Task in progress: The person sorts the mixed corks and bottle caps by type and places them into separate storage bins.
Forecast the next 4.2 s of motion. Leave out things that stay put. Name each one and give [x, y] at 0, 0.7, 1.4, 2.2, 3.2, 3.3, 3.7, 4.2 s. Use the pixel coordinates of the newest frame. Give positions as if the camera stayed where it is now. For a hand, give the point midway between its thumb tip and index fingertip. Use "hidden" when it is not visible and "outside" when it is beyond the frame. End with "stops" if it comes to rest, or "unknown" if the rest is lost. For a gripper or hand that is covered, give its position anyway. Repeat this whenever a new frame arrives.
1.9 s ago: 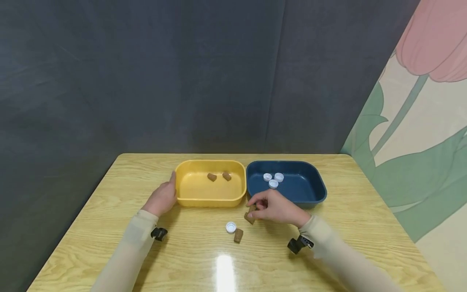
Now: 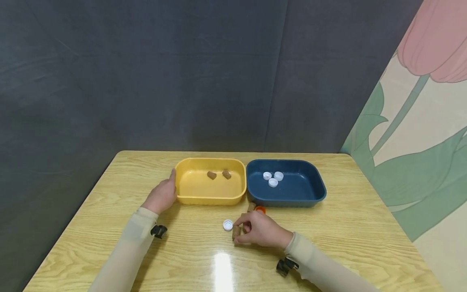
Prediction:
brown cork: [236, 232] [232, 207] [226, 181] [216, 171] [218, 181] stops
right hand: [238, 236] [235, 211] [228, 183] [220, 176] [222, 178] [223, 180] [237, 202] [251, 219]

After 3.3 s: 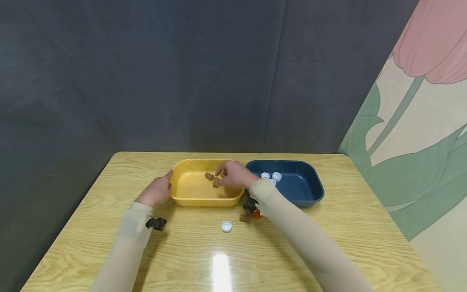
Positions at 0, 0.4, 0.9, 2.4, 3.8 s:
brown cork: [244, 218] [244, 218] [244, 218] [245, 215] [281, 172]
right hand: [221, 181] [235, 203] [250, 220] [252, 220] [287, 177]

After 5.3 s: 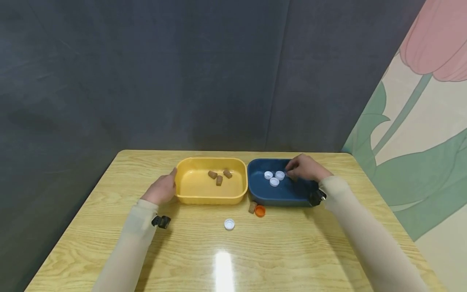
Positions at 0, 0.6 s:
right hand: [291, 174] [275, 201]

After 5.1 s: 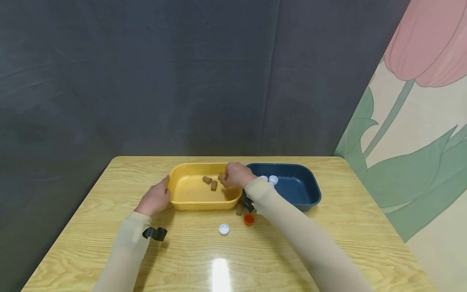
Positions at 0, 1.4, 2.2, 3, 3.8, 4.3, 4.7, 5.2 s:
brown cork: [223, 180] [222, 190] stops
orange bottle cap: [249, 219] [249, 219] [249, 219] [252, 221] [278, 183] [283, 174] [284, 174] [283, 180]
right hand: [231, 183] [246, 216] [253, 224] [254, 224] [281, 186] [288, 177] stops

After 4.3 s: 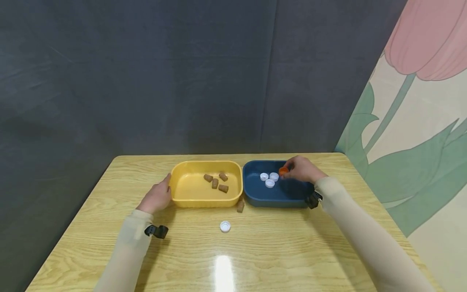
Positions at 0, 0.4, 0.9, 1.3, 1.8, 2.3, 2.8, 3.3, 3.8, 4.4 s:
white bottle cap: [225, 226] [225, 226] [225, 226] [225, 226] [225, 226] [225, 226] [226, 227] [228, 229] [236, 221] [254, 199]
right hand: [289, 174] [290, 173] [290, 173] [278, 175] [254, 202] [233, 226] [229, 230] [231, 232] [240, 226] [257, 204]

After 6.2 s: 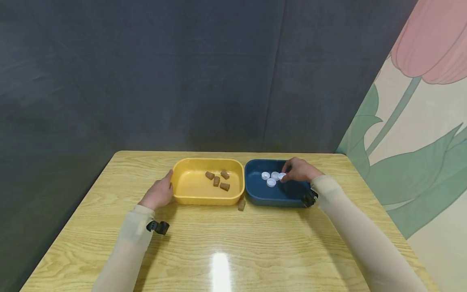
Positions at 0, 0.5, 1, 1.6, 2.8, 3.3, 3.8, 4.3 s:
brown cork: [242, 205] [242, 205] [242, 205] [242, 205] [241, 211] [233, 218] [226, 201] [224, 176]
right hand: [287, 178] [284, 178] [265, 202] [247, 213] [246, 215] [236, 220] [230, 205] [227, 179]

